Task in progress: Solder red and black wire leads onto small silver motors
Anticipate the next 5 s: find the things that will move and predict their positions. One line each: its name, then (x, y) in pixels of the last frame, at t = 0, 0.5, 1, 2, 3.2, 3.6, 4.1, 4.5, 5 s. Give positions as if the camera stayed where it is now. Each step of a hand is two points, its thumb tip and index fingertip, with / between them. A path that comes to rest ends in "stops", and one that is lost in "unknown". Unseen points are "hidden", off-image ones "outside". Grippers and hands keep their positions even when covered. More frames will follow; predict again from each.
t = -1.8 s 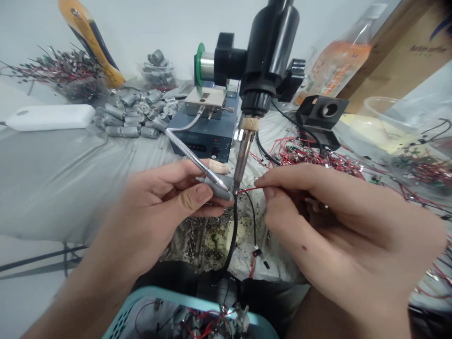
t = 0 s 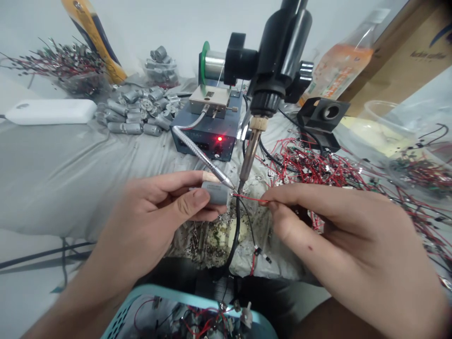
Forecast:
small silver motor: (215, 194) (218, 198) (220, 229) (216, 224) (215, 248) (219, 242) (221, 228) (217, 203) (220, 191)
red wire lead: (258, 201) (257, 211) (248, 245) (262, 237) (263, 309) (264, 274) (263, 240) (257, 208) (262, 195)
black wire lead: (250, 221) (249, 228) (249, 243) (259, 221) (265, 271) (266, 249) (269, 232) (261, 203) (269, 193)
left hand: (218, 190)/(224, 186) (217, 196)/(222, 193) (204, 221)/(219, 214) (226, 227)/(216, 217) (212, 242)/(221, 256) (222, 247)/(227, 237) (223, 238)/(221, 212) (222, 215)/(224, 194) (226, 198)/(226, 179)
right hand: (285, 206)/(271, 227) (287, 220)/(282, 247) (255, 238)/(267, 268) (282, 223)/(269, 247) (274, 274)/(273, 297) (274, 250)/(273, 273) (292, 237)/(291, 274) (279, 210)/(266, 228) (282, 199)/(268, 210)

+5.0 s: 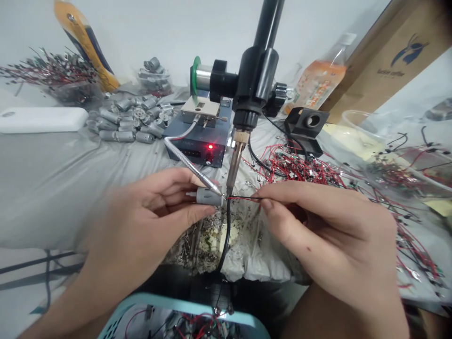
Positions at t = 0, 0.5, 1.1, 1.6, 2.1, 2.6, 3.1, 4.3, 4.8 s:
left hand: (216, 203)/(216, 185) (217, 204)/(213, 179) (217, 203)/(217, 176) (216, 201)/(221, 179) (216, 201)/(224, 177) (218, 200)/(223, 175) (215, 200)/(221, 179) (218, 199)/(223, 175) (217, 200)/(222, 173)
right hand: (266, 203)/(253, 214) (268, 203)/(255, 212) (267, 200)/(254, 208) (268, 197)/(255, 207) (268, 201)/(254, 211) (269, 200)/(258, 208) (269, 197)/(253, 206) (269, 195)/(254, 202) (271, 194)/(255, 201)

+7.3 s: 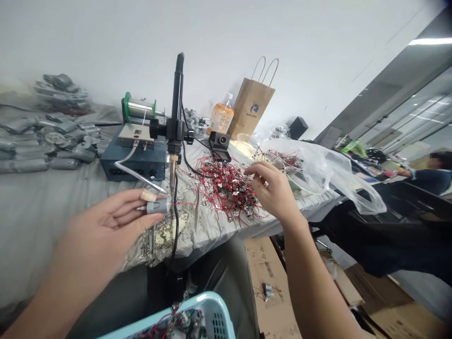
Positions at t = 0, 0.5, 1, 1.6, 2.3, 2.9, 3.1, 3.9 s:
small silver motor: (157, 206) (157, 206) (156, 205) (158, 205) (157, 204) (160, 202) (159, 203) (149, 201)
left hand: (162, 211)/(155, 201) (157, 213)/(147, 199) (157, 212)/(146, 198) (159, 211)/(150, 200) (159, 210)/(154, 197) (162, 210)/(154, 199) (163, 210)/(155, 199) (155, 206)/(138, 195)
right hand: (254, 181)/(240, 181) (258, 204)/(246, 198) (245, 176)/(243, 178) (250, 137)/(247, 138) (240, 149)/(239, 155) (221, 196)/(217, 201) (225, 192)/(221, 198) (240, 179)/(238, 181)

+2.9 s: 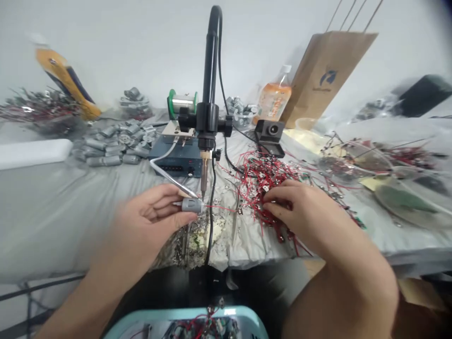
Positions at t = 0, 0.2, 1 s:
left hand: (194, 215)/(187, 201) (195, 215)/(187, 201) (189, 208)/(176, 194)
right hand: (266, 204)/(261, 211) (273, 200)/(266, 207) (298, 186)/(294, 188)

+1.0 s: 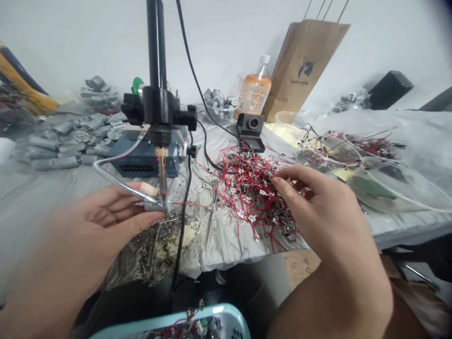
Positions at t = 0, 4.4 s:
right hand: (275, 179)/(272, 182) (374, 161)/(351, 152)

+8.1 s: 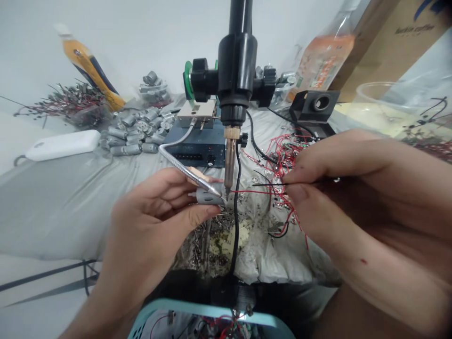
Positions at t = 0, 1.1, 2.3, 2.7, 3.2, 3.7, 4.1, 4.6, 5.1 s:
black wire lead: (282, 184) (258, 190) stops
left hand: (221, 205)/(214, 180) (221, 206)/(214, 174) (223, 203)/(217, 176) (245, 195)/(222, 166) (222, 205)/(214, 174) (223, 205)/(215, 173) (236, 196)/(218, 169) (221, 204)/(216, 176) (242, 196)/(220, 167)
right hand: (289, 187)/(289, 196) (271, 186)/(259, 197) (265, 188)/(257, 203) (264, 186)/(257, 197) (269, 187)/(259, 203) (272, 187)/(261, 199) (269, 186)/(258, 201) (269, 184)/(256, 201) (264, 186)/(254, 201)

